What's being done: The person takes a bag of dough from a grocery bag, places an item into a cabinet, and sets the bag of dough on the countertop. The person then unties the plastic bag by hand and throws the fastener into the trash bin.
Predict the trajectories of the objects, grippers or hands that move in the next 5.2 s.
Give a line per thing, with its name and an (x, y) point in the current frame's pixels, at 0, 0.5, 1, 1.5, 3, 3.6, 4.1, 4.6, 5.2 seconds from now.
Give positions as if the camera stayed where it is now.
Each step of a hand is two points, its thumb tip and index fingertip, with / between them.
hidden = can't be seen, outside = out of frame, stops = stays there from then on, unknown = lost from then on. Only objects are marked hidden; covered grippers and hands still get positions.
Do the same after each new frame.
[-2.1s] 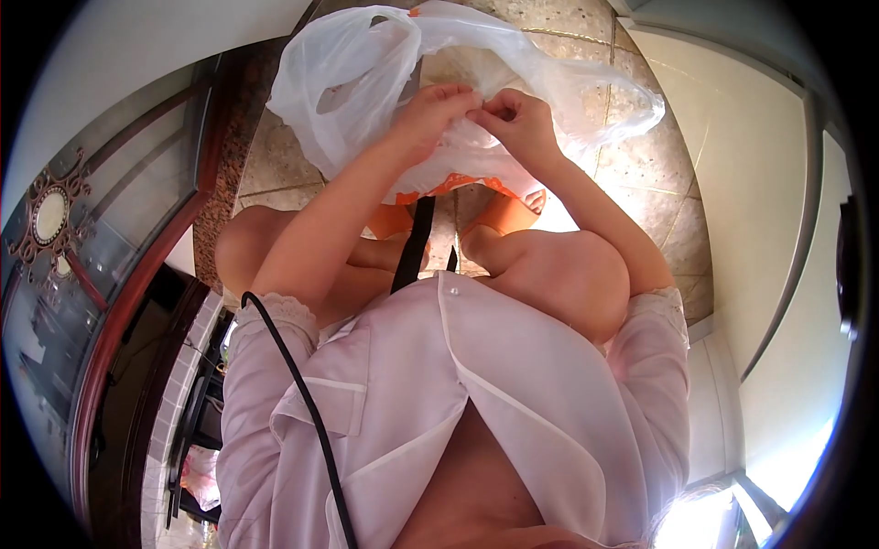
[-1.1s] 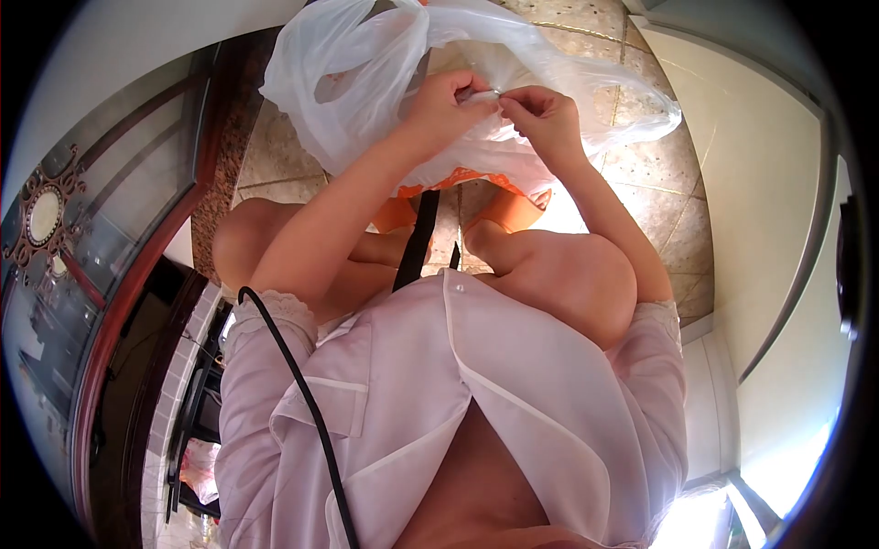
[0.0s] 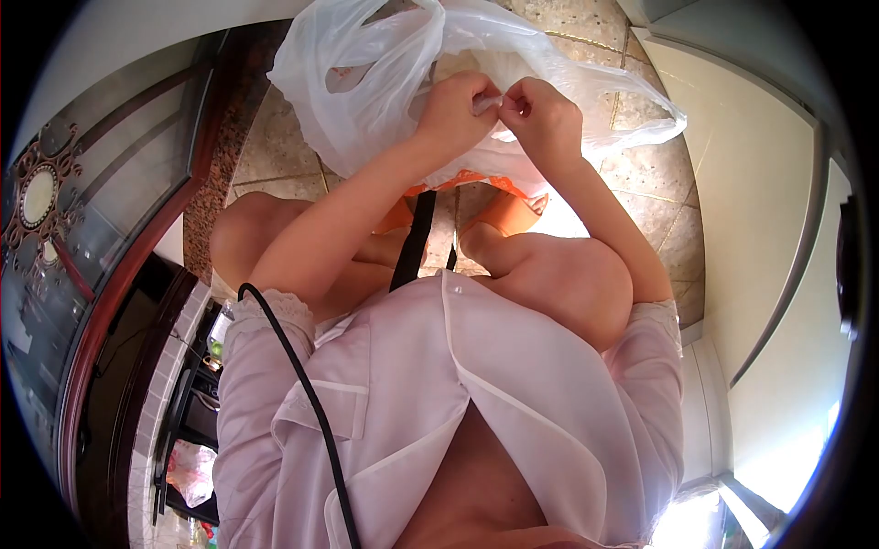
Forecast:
clear plastic bag of dough: (481, 77) (488, 87) (514, 103) (515, 173) hidden hidden outside outside outside
white and orange grocery bag: (398, 96) (398, 96) (404, 105) (347, 127) hidden hidden hidden hidden hidden
left hand: (498, 109)/(491, 93) (511, 107)/(486, 110) (506, 127)/(486, 146) (495, 288)/(426, 309) unknown
right hand: (508, 106)/(514, 102) (531, 151)/(531, 135) (581, 44)/(578, 29) (547, 81)/(534, 48) outside outside outside outside (636, 548)/(639, 546)

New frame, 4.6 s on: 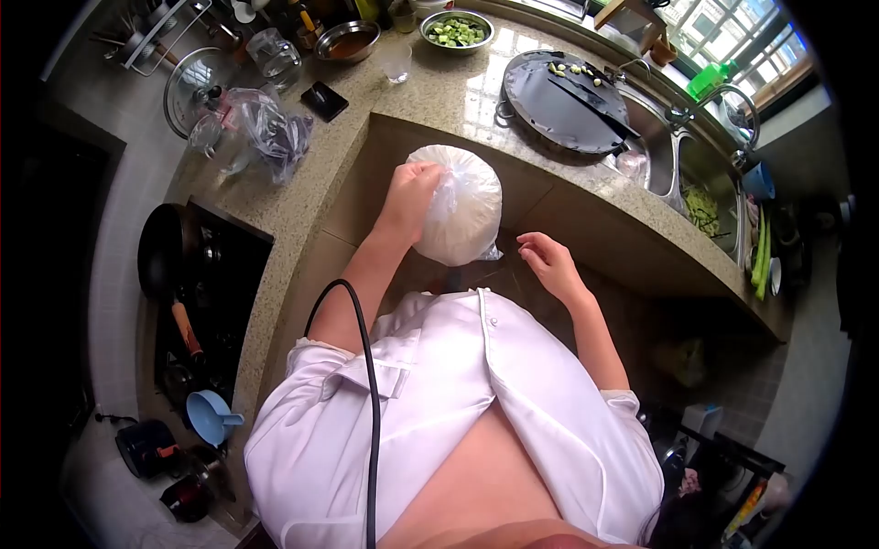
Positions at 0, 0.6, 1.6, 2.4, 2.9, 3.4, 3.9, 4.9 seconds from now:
clear plastic bag of dough: (455, 205) (470, 70) (456, 53) stops
left hand: (441, 171)/(449, 183) (447, 37)/(454, 42) (444, 14)/(448, 24) (464, 55)/(462, 50) stops
right hand: (524, 253)/(521, 243) (524, 108)/(519, 104) (471, 37)/(472, 41) (486, 53)/(477, 59) (475, 54)/(474, 52) (473, 49)/(474, 53) (471, 52)/(475, 59) (472, 57)/(474, 58)

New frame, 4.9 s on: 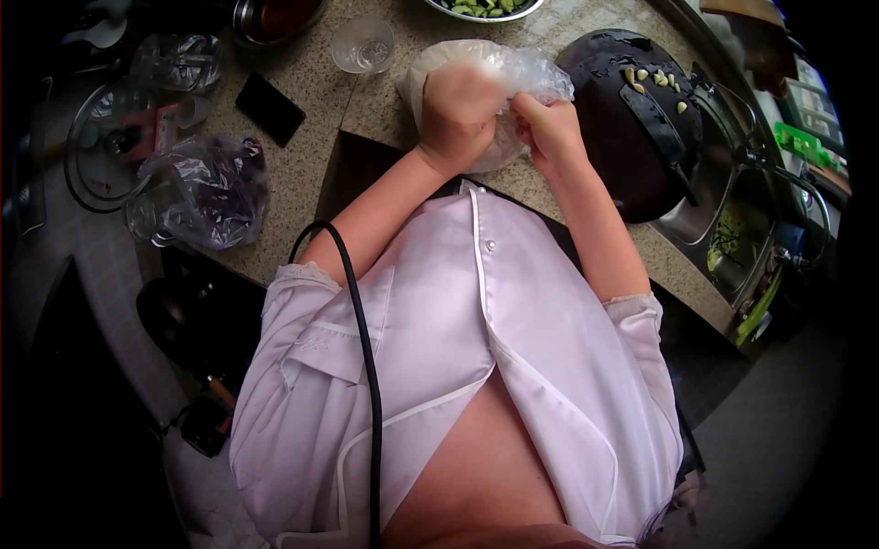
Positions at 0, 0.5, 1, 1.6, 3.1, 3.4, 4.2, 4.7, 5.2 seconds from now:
left hand: (490, 109)/(502, 98) (495, 100)/(498, 94) (489, 86)/(487, 87) (489, 88)/(488, 89) (454, 73)/(463, 69) (495, 101)/(488, 94) (498, 100)/(490, 89) (496, 98)/(490, 90) (499, 102)/(494, 96)
right hand: (510, 100)/(515, 102) (511, 99)/(516, 103) (506, 99)/(504, 99) (507, 94)/(506, 93) (517, 87)/(521, 101) (521, 84)/(522, 100) (518, 88)/(524, 106) (508, 101)/(505, 101) (512, 95)/(515, 96)

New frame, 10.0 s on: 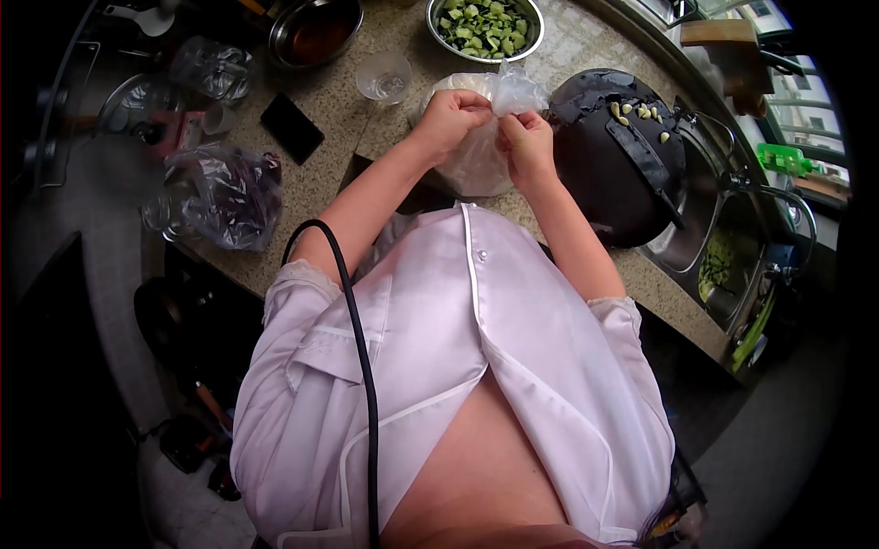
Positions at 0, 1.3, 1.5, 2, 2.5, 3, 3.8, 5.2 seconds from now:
left hand: (490, 115)/(495, 112) (488, 118)/(490, 119) (487, 118)/(487, 119) (491, 112)/(483, 113) (481, 114)/(477, 110) (482, 112)/(479, 108) (434, 96)/(436, 95) (490, 124)/(489, 118)

